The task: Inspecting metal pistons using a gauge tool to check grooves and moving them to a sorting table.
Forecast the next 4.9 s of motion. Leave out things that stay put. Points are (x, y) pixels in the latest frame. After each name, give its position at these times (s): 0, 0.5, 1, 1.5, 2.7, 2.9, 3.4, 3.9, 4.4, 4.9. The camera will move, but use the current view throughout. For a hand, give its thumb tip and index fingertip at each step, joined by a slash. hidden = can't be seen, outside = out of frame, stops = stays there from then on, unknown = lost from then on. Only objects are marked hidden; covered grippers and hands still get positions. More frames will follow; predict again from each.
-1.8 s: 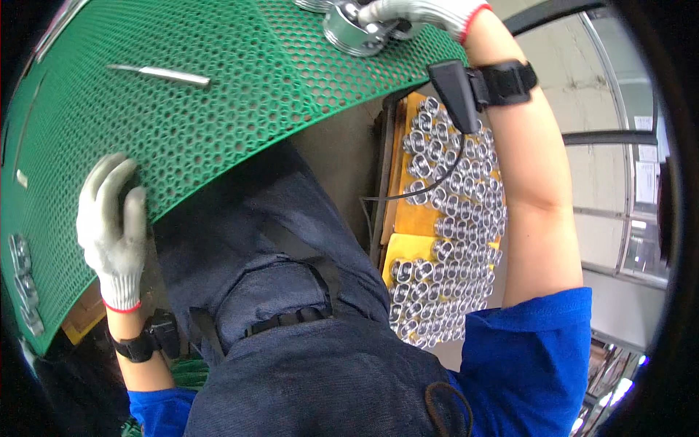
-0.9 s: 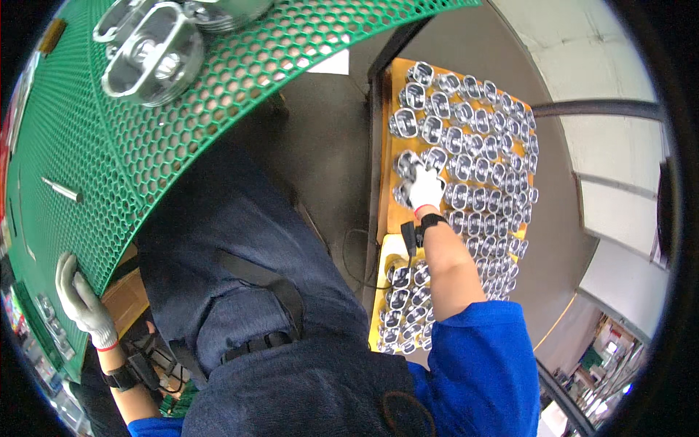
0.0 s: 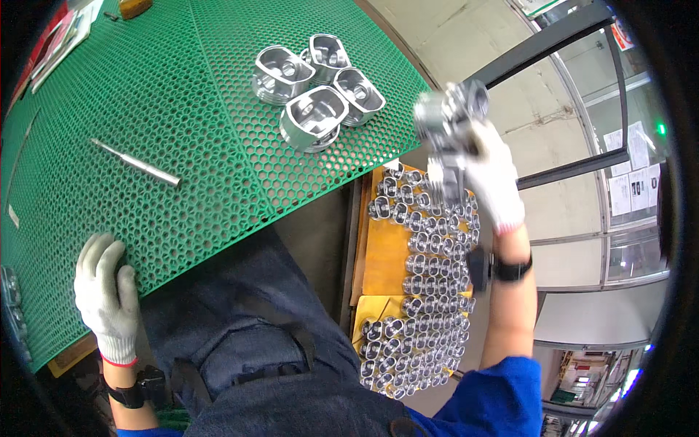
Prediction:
bunch of four metal pistons: (450, 131) (406, 99) stops
bunch of metal pistons: hidden hidden (415, 297) (411, 297) (199, 58) (195, 54) stops
silver metal piston: hidden hidden hidden hidden (196, 98) (167, 104) stops
left hand: (118, 269)/(114, 246) (102, 258)/(99, 234) (74, 251)/(71, 229) (87, 253)/(86, 235) (110, 376)/(114, 361) (87, 364)/(95, 337) (56, 309)/(80, 299) (35, 291)/(50, 315) (36, 299)/(57, 300) (75, 301)/(82, 288)
right hand: (451, 156)/(460, 138) (480, 152)/(485, 136) (408, 294)/(424, 291) (406, 294)/(417, 281) (202, 76)/(196, 51) (217, 128)/(197, 89) (415, 303)/(418, 300) (439, 291)/(453, 289) (425, 294)/(434, 288) (442, 295)/(452, 279)

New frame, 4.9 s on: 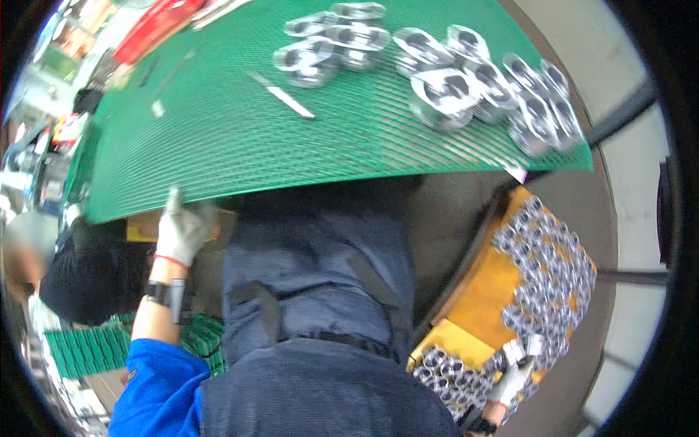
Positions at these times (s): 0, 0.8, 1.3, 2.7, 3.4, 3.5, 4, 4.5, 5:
slim metal gauge tool: (284, 97) (284, 97) (284, 97) (277, 96) (194, 210) (187, 205) (202, 205) (191, 218) (180, 196)
silver metal piston: hidden (184, 150) (182, 156) (121, 229) (134, 212) (135, 212) (139, 204) (118, 210) (146, 224)
left hand: (176, 193)/(188, 187) (141, 247)/(152, 235) (73, 222)/(77, 199) (111, 232)/(141, 199) (120, 202)/(163, 171) (120, 201)/(162, 172) (124, 201)/(159, 173) (113, 217)/(141, 175) (131, 215)/(180, 197)
right hand: (512, 354)/(530, 343) (194, 116)/(182, 117) (199, 149)/(207, 145) (309, 102)/(280, 84) (217, 216)/(195, 201) (210, 212)/(188, 195) (220, 213)/(201, 198) (211, 216)/(194, 206) (212, 190)/(188, 179)

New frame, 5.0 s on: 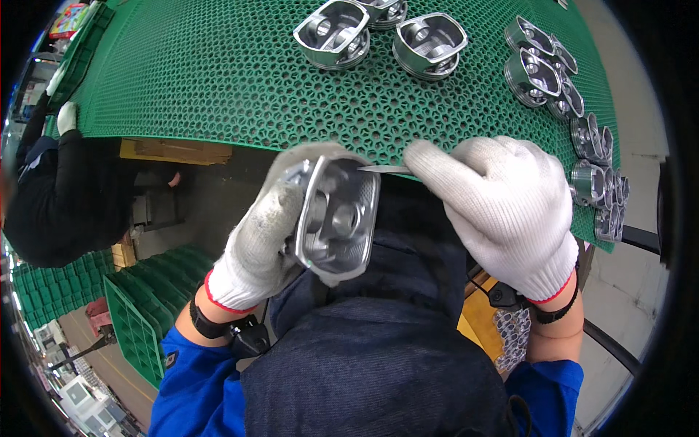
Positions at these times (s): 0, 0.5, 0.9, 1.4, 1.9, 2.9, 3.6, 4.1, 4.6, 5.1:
slim metal gauge tool: (388, 169) (460, 106) (429, 129) (416, 157) (403, 184) (362, 230) (390, 125) (333, 66) (344, 133) (358, 229)
silver metal piston: (333, 216) (187, 96) (151, 94) (151, 94) (151, 94) hidden hidden hidden hidden hidden
silver metal piston: (429, 46) (429, 46) (377, 88) (268, 191) (260, 150) (282, 187) (284, 166) (142, 77) stops
silver metal piston: (332, 34) (332, 34) (332, 34) (332, 34) (332, 34) (332, 34) (332, 34) (335, 43) (241, 186) (244, 179)
left hand: (281, 183)/(327, 146) (170, 106)/(173, 84) (188, 149)/(211, 106) (205, 155)/(310, 109) (144, 199)/(233, 88) (298, 272)/(257, 96) (231, 117)/(293, 113) (164, 123)/(169, 93) (178, 166)/(273, 109) (168, 147)/(288, 105)
right hand: (460, 192)/(426, 155) (464, 128)/(457, 91) (407, 143)/(400, 119) (438, 219)/(409, 168) (441, 213)/(415, 179) (429, 237)/(397, 214) (431, 157)/(404, 121) (341, 85)/(341, 66) (448, 206)/(414, 153) (413, 232)/(382, 204)

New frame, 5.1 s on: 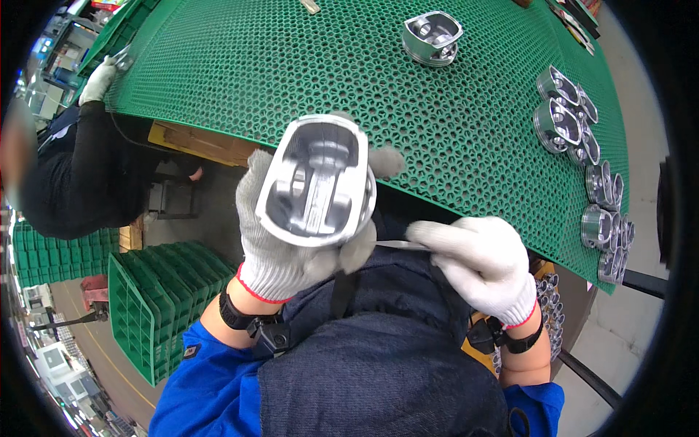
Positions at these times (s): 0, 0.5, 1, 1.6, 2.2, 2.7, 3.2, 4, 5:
slim metal gauge tool: (402, 245) (406, 210) (411, 225) (414, 191) (412, 62) (412, 114) (407, 193) (419, 230) (489, 145)
silver metal piston: (317, 181) (331, 194) (345, 202) (371, 237) (214, 65) (214, 65) (214, 65) hidden hidden
silver metal piston: (431, 38) (431, 38) (431, 38) (431, 38) (435, 33) (264, 127) (311, 176) (365, 188) (338, 143)
left hand: (242, 136)/(365, 123) (245, 151)/(346, 128) (334, 253)/(321, 107) (322, 180)/(399, 196) (196, 96)/(189, 81) (223, 120)/(318, 96) (239, 130)/(351, 109) (278, 134)/(363, 108) (268, 102)/(326, 100)
right hand: (445, 254)/(423, 225) (440, 235)/(423, 205) (464, 249)/(442, 223) (472, 208)/(442, 175) (431, 72)/(431, 52) (391, 195)/(377, 133) (443, 223)/(418, 186) (449, 250)/(434, 226) (508, 180)/(509, 148)

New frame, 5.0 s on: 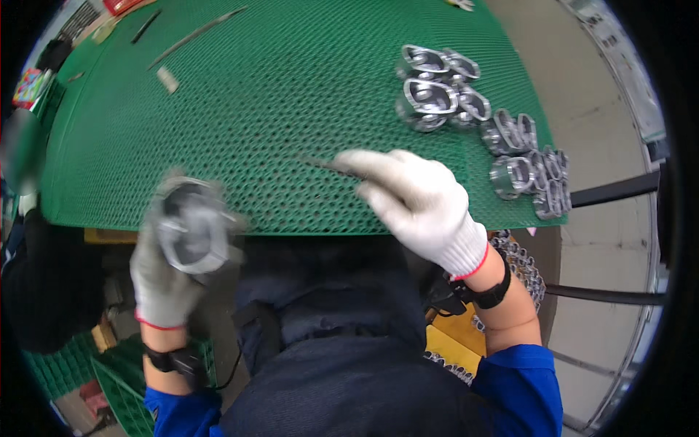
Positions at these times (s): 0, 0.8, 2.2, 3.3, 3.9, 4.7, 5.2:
slim metal gauge tool: (330, 166) (310, 283) (289, 261) (258, 229) (578, 342) (492, 95) (433, 95)
silver metal piston: (193, 226) (106, 184) hidden hidden hidden hidden hidden
silver metal piston: (427, 104) (256, 252) (220, 257) (242, 275) (113, 176) (92, 174) (92, 174)
left hand: (141, 210)/(188, 184) (163, 235)/(234, 193) (135, 249)/(200, 205) (174, 251)/(231, 218) (106, 197)/(98, 188) (137, 170)/(118, 152) (194, 167)/(185, 148)
right hand: (365, 188)/(351, 159) (306, 287)/(275, 247) (319, 270)/(293, 253) (319, 224)/(287, 206) unknown

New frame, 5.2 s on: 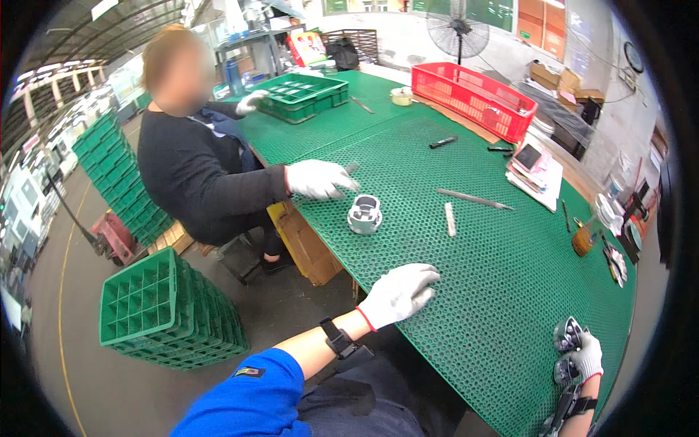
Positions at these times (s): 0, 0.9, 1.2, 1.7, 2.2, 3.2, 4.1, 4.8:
slim metal gauge tool: (561, 356) (509, 327) (484, 351) (428, 393) (417, 405) (570, 436) hidden (508, 386)
bunch of four metal pistons: (569, 410) (569, 410) (569, 410) (569, 410) (569, 410) (569, 410) (552, 403) (511, 342)
bunch of metal pistons: (568, 336) (494, 286) (497, 292) stops
silver metal piston: (567, 369) (486, 318) (469, 332) (395, 363) (405, 367) (343, 205) (347, 148) hidden
left hand: (430, 292)/(435, 276) (418, 281)/(425, 270) (400, 295)/(413, 279) (403, 357)/(416, 319) (419, 372)/(421, 322) (335, 204)/(338, 193) (282, 218)/(319, 213) (355, 267)/(365, 257)
right hand: (567, 356)/(575, 337) (502, 335)/(503, 319) (467, 359)/(473, 346) (444, 408)/(444, 387) (445, 419)/(437, 400) outside/(579, 425) (546, 416)/(553, 403) (519, 388)/(523, 371)

